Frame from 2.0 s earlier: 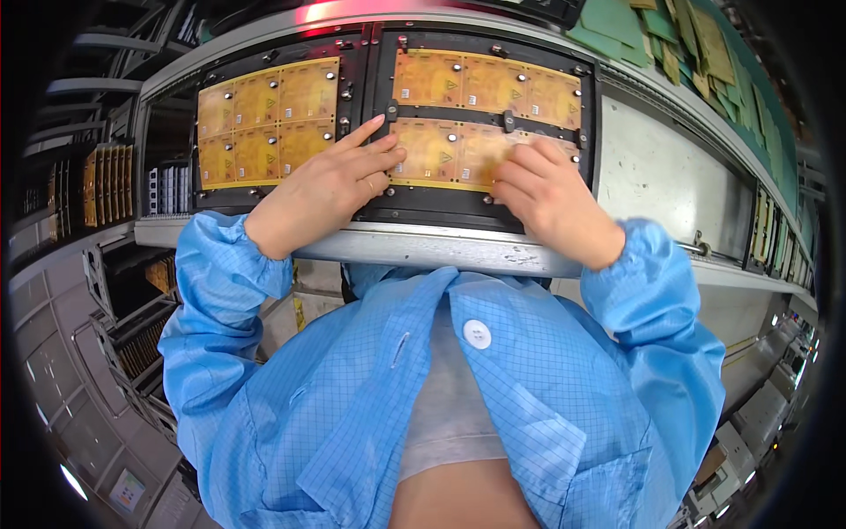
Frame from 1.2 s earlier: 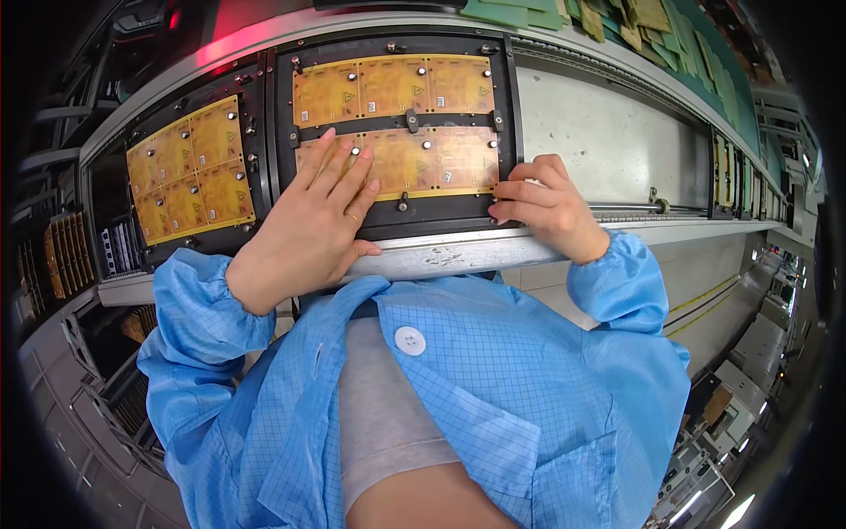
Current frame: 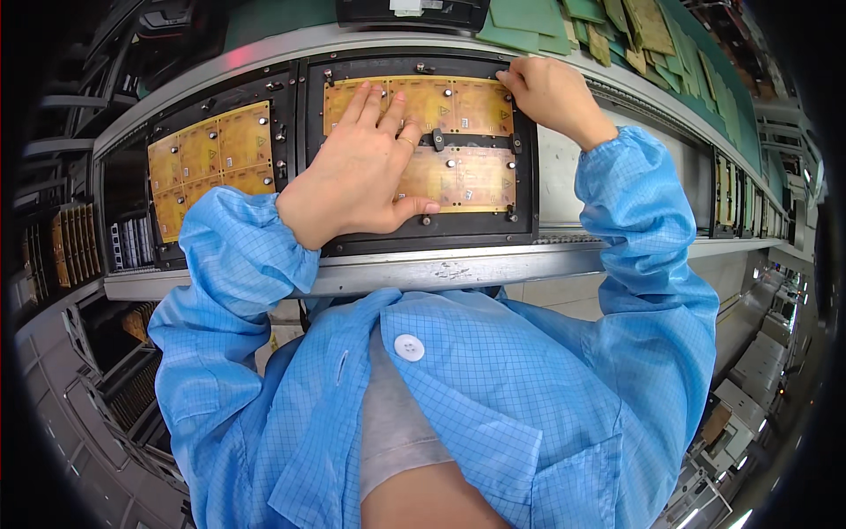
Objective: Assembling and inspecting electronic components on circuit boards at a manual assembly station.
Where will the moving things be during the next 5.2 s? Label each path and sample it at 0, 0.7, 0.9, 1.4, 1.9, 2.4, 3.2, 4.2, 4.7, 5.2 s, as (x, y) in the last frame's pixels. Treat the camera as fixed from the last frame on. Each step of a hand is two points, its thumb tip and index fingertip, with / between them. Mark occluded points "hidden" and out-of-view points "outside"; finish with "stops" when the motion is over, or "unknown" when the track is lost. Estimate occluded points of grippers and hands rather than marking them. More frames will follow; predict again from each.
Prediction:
small white connector: hidden hidden hidden hidden hidden hidden hidden hidden (351, 90) (403, 74)
left hand: (430, 196)/(408, 117) outside outside outside (373, 113)/(370, 104) (314, 223)/(314, 182) (306, 230)/(302, 202) (348, 86)/(347, 70) (337, 77)/(338, 66) (392, 71)/(394, 63)
right hand: (502, 71)/(522, 80) outside outside outside outside outside (451, 87)/(441, 82) (505, 85)/(497, 78) (477, 80)/(469, 64) (473, 78)/(472, 68)

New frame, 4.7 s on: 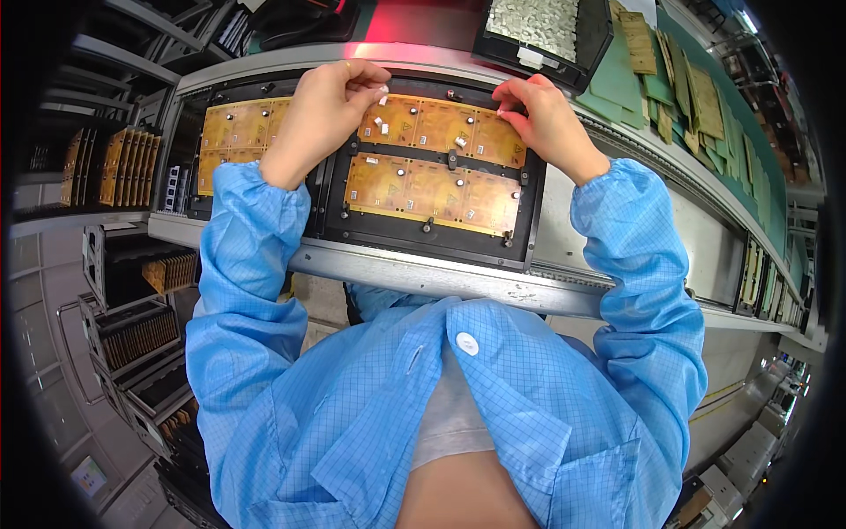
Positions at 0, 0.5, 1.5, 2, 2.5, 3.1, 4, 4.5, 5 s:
small white connector: (383, 98) (434, 94) (445, 101) stops
small white connector: hidden hidden hidden hidden (485, 174) (494, 174) (503, 180) stops
left hand: (378, 87)/(382, 78) (429, 92)/(433, 85) (436, 106)/(438, 100) (380, 153)/(379, 139) (391, 150)/(387, 146) (426, 161)/(434, 151) (435, 166)/(442, 156) (429, 189)/(448, 176) (386, 128)/(393, 117)
right hand: (507, 113)/(501, 97) (504, 112)/(503, 101) (527, 130)/(513, 116) (525, 169)/(515, 156) (501, 182)/(492, 174) (505, 177)/(498, 161) (513, 171)/(510, 137) (510, 151)/(504, 131) (404, 100)/(394, 91)

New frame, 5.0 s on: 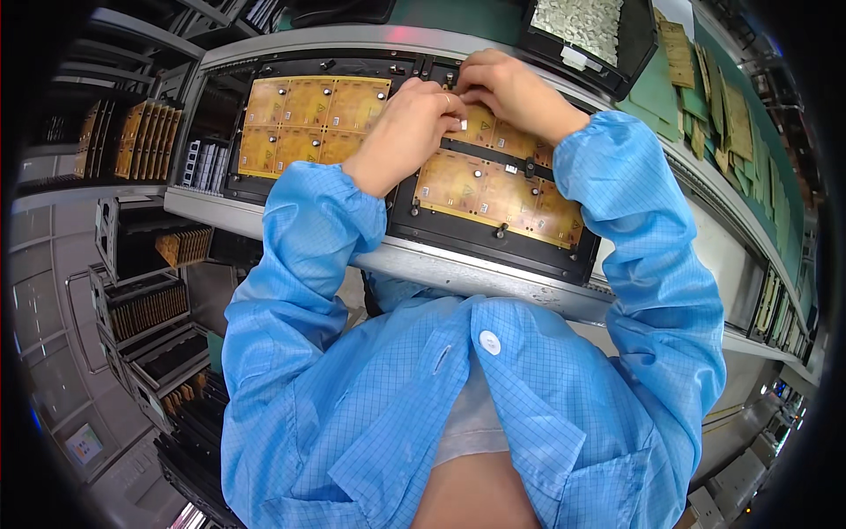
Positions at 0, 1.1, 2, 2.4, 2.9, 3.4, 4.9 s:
black carrier tray with circuit boards: (510, 163) (510, 163) (510, 163) (510, 163) (510, 163) (510, 163) (578, 183)
green rectangular plate: hidden hidden hidden hidden (647, 80) (639, 64) (564, 167)
left hand: (453, 121)/(460, 110) (423, 120)/(428, 110) (444, 153)/(456, 146) (446, 152)/(459, 146) (465, 134)/(467, 119) (524, 27)/outside (479, 256)/(498, 241)
right hand: (470, 94)/(461, 83) (472, 87)/(461, 73) (521, 71)/(527, 51) (591, 101)/(588, 84) (690, 106)/(687, 100) (615, 71)/(647, 68) (525, 211)/(567, 185)

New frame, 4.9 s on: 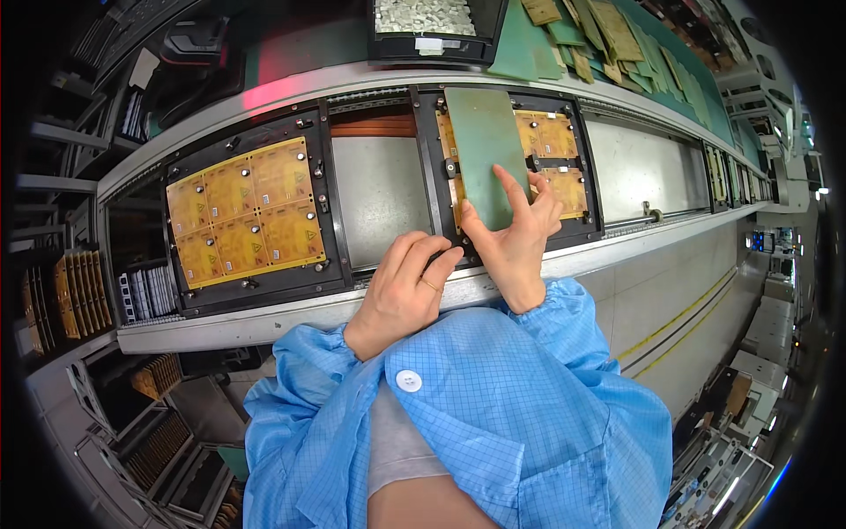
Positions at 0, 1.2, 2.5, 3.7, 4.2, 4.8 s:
black carrier tray with circuit boards: (509, 165) (521, 162) (566, 160) (653, 159) stops
black carrier tray: (249, 216) (249, 216) (249, 216) (317, 200) (347, 199) (347, 199)
yellow circuit board strip: (238, 186) (238, 186) (238, 186) (294, 174) hidden hidden
yellow circuit board strip: (250, 243) (250, 243) (250, 243) (250, 243) (114, 233) hidden
green rectangular plate: (486, 153) (646, 156) stops
tan rectangular plate: (541, 8) (563, 15) hidden hidden hidden hidden
left hand: (445, 269)/(458, 250) (398, 267)/(418, 221) (472, 288)/(521, 246) (218, 248)/(225, 248) (143, 167)/(118, 147) (125, 128)/(95, 141)
right hand: (467, 208)/(497, 169) (591, 26)/(576, 29) (517, 212)/(500, 178) (307, 154)/(301, 117) (157, 104)/(159, 67) (167, 72)/(175, 37)

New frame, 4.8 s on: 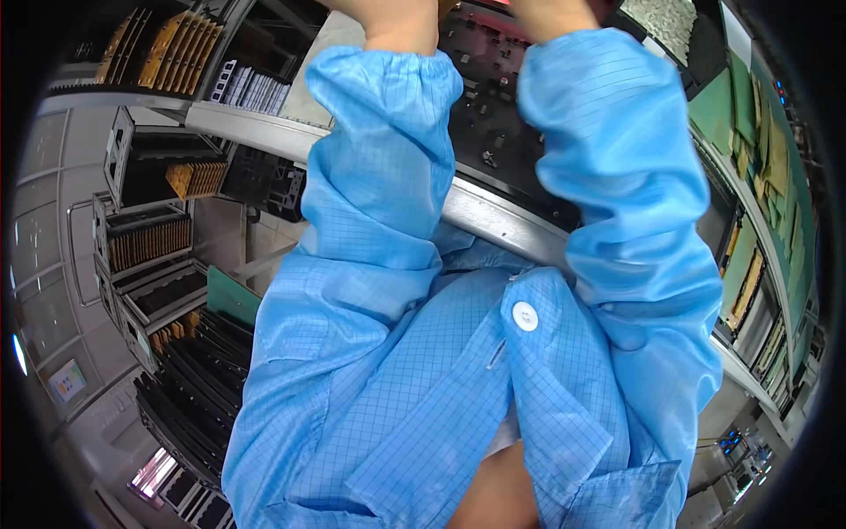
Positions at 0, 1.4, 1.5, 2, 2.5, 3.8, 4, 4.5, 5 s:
yellow circuit board strip: hidden (534, 54) (536, 56) (540, 70) (541, 70) (568, 87) stops
yellow circuit board strip: hidden (226, 153) (232, 149) (228, 134) (237, 126) (512, 125) (552, 145) stops
left hand: outside (195, 145)/(187, 131) (199, 139)/(192, 124) (194, 125)/(192, 111) (208, 111)/(204, 99) (286, 80)/(299, 51) (482, 141)/(474, 80) (516, 95)/(526, 78) (529, 91)/(545, 91)
right hand: outside (536, 62)/(535, 41) (541, 56)/(542, 36) (553, 56)/(535, 31) (590, 131)/(541, 84) (569, 140)/(547, 95) (579, 191)/(568, 142) (592, 134)/(605, 126) (555, 131)/(574, 143)

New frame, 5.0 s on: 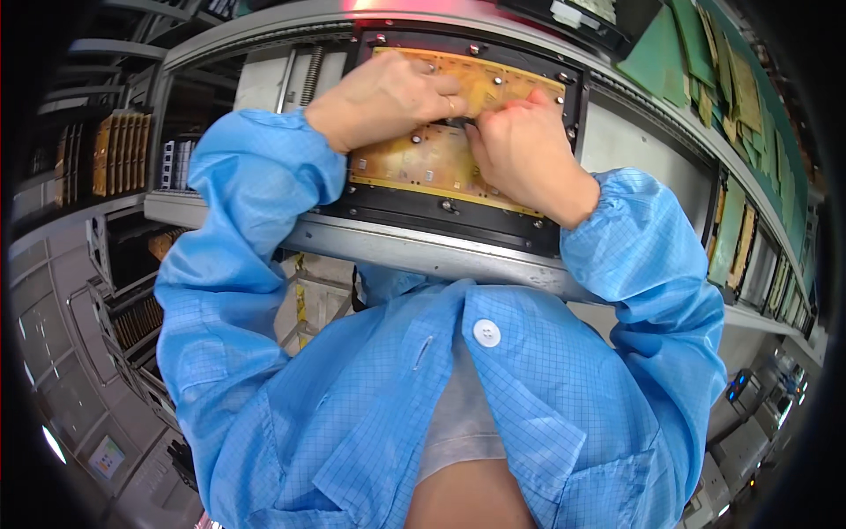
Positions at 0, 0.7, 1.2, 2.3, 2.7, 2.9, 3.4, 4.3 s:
left hand: (431, 108)/(448, 103) (454, 221)/(455, 205) (471, 211)/(463, 181) (478, 180)/(466, 120) (504, 162)/(511, 96) (511, 162)/(513, 97) (512, 170)/(514, 99) (418, 49)/(405, 51)
right hand: (473, 140)/(498, 145) (562, 230)/(556, 217) (582, 178)/(570, 158) (573, 138)/(579, 121) (582, 88)/(594, 76) (577, 79)/(594, 87) (507, 58)/(528, 45) (558, 139)/(502, 101)

